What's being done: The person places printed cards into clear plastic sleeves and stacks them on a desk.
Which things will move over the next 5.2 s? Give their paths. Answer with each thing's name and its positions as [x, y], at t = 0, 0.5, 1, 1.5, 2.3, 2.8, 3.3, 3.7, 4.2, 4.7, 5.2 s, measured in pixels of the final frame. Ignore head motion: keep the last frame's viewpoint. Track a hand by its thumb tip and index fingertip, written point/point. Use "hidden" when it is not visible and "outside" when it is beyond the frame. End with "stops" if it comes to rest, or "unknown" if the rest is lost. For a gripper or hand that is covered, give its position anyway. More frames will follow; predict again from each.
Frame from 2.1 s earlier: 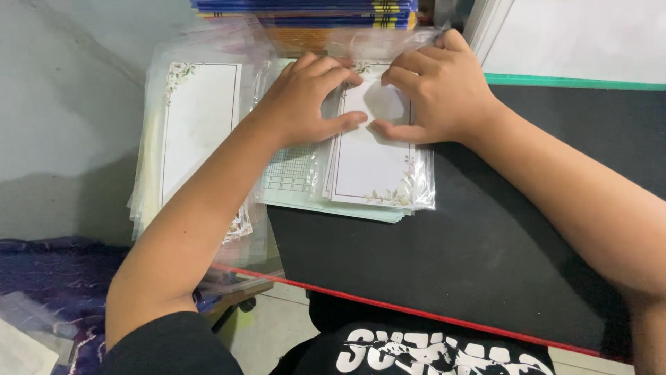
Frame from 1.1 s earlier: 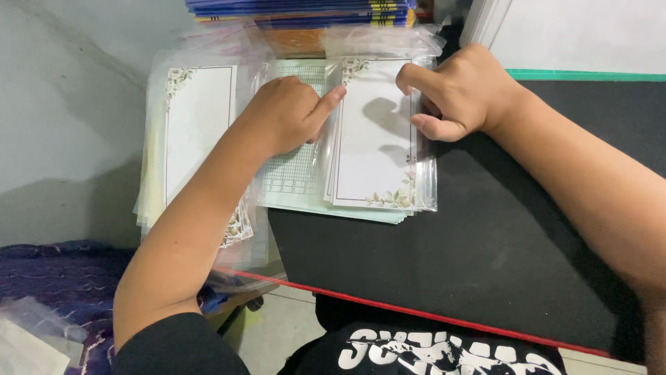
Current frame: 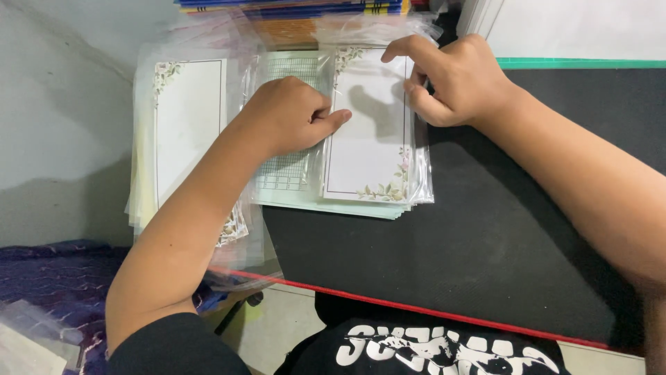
floral card in clear sleeve: [190, 148] [190, 148] [190, 148] [190, 148] [190, 148] [190, 148] [190, 148] [190, 148] [188, 165] [185, 167] [180, 178]
left hand: [345, 114]/[301, 131] [343, 112]/[299, 127] [340, 104]/[283, 126] [345, 165]/[298, 180] [328, 213]/[305, 187] [323, 206]/[304, 189] [335, 214]/[303, 192] [297, 157]/[276, 123] [207, 192]/[182, 137] [238, 210]/[177, 145] [207, 215]/[209, 177]
right hand: [414, 82]/[391, 56] [369, 187]/[395, 134] [362, 194]/[387, 147] [390, 116]/[418, 128] [391, 117]/[406, 125] [391, 116]/[406, 124] [349, 147]/[359, 140] [351, 146]/[360, 144] stops

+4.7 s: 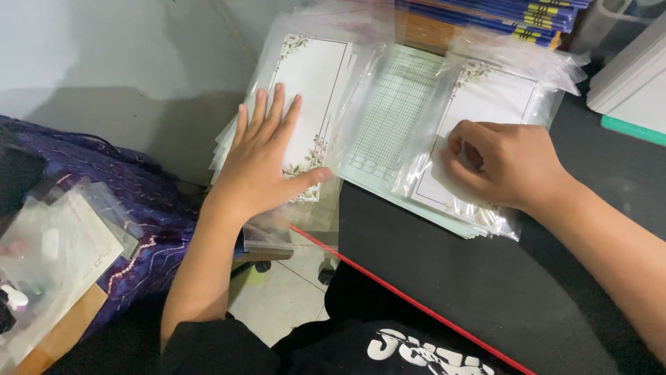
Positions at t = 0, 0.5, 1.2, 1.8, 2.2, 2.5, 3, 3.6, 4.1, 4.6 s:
floral card in clear sleeve: [304, 117] [301, 125] [435, 149] [480, 157] [477, 153] [480, 150] stops
left hand: [328, 172]/[298, 96] [303, 166]/[318, 133] [457, 205]/[509, 211] [461, 140]/[455, 109] [462, 141]/[458, 100] [461, 133]/[462, 91] [446, 98]/[459, 101] [449, 99]/[452, 99] [454, 100]/[453, 96] [462, 125]/[460, 98]

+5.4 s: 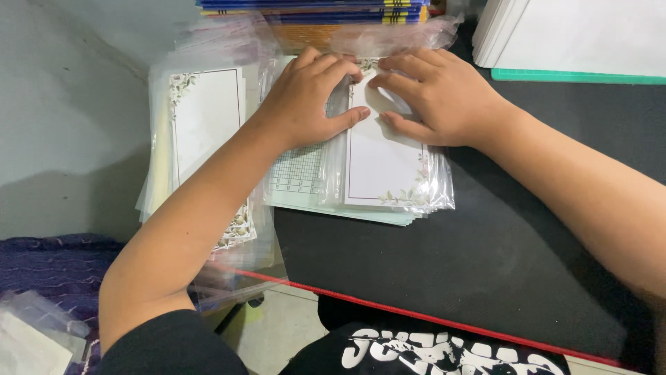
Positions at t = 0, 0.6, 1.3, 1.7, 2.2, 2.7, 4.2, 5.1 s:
floral card in clear sleeve: [388, 132] [388, 133] [388, 133] [389, 133] [389, 136] [381, 149] stops
floral card in clear sleeve: [209, 153] [209, 153] [209, 153] [209, 153] [209, 153] [216, 164] [144, 171] [407, 100]
left hand: [367, 115]/[358, 80] [366, 114]/[358, 82] [366, 114]/[358, 82] [367, 117]/[356, 84] [377, 90]/[344, 79] [263, 129]/[223, 98] [133, 118]/[121, 129] [371, 91]/[367, 93]

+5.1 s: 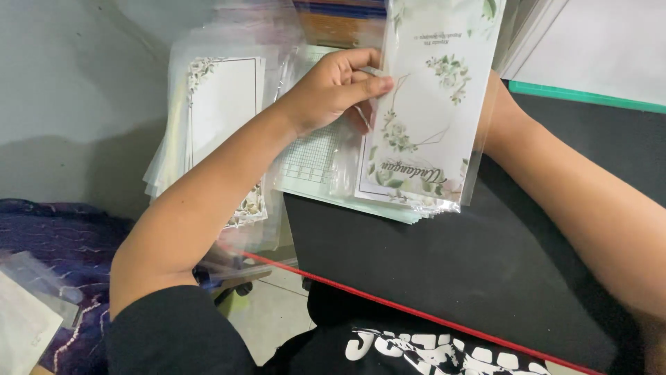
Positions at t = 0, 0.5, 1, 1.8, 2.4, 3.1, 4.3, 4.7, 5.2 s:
floral card in clear sleeve: [432, 94] [434, 87] [415, 96] [431, 84] [378, 95] [394, 119] [383, 136] [390, 139] [394, 166]
left hand: [392, 85]/[387, 88] [384, 82]/[398, 77] [371, 62]/[385, 62] [378, 61]/[384, 48] [384, 122]/[399, 61] [382, 125]/[393, 61] [374, 68]/[366, 39] [377, 71]/[366, 34] [359, 71]/[367, 49]
right hand: [392, 103]/[401, 80] [398, 104]/[404, 77] [408, 106]/[413, 76] [410, 108]/[411, 72] [425, 52]/[403, 31] [425, 83]/[404, 61] [426, 135]/[404, 81] [433, 119]/[430, 30] [416, 114]/[416, 82]

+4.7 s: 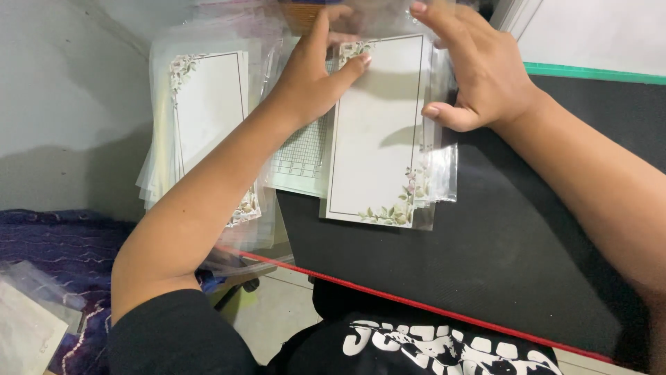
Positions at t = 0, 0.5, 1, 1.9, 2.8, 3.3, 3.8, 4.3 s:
floral card in clear sleeve: [379, 131] [384, 159] [381, 132] [375, 120] [387, 119] stops
left hand: [365, 59]/[352, 20] [348, 60]/[355, 36] [364, 72]/[355, 20] [367, 81]/[338, 85] [357, 94]/[354, 86] [358, 96]/[361, 76] [358, 91]/[366, 20] [357, 90]/[366, 22]
right hand: [426, 107]/[418, 12] [408, 102]/[407, 69] [391, 132]/[388, 77] [403, 105]/[407, 67] [399, 95]/[405, 69] [421, 120]/[396, 62] [388, 153]/[370, 80] [390, 151]/[368, 80]

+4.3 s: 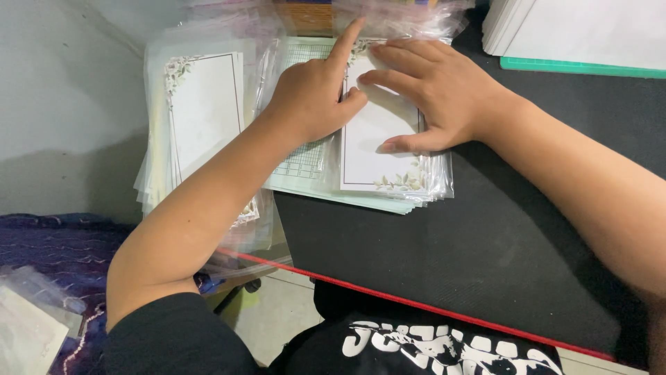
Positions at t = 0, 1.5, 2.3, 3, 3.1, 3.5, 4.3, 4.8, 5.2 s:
floral card in clear sleeve: [206, 134] [209, 147] [221, 171] [264, 146] [315, 144] [399, 152] [394, 117] stops
left hand: [353, 90]/[360, 21] [254, 199]/[195, 107] [283, 213]/[227, 136] [269, 188]/[274, 131] [313, 187]/[318, 130] [418, 181]/[405, 159] [384, 124]/[390, 98] [390, 114]/[396, 97] [387, 114]/[395, 88]
right hand: [386, 150]/[363, 80] [382, 132]/[380, 92] [387, 132]/[380, 91] [408, 80]/[390, 62] [408, 79]/[387, 57] [417, 44]/[394, 34] [417, 69]/[419, 68] [408, 74]/[417, 83] [411, 72]/[415, 78]

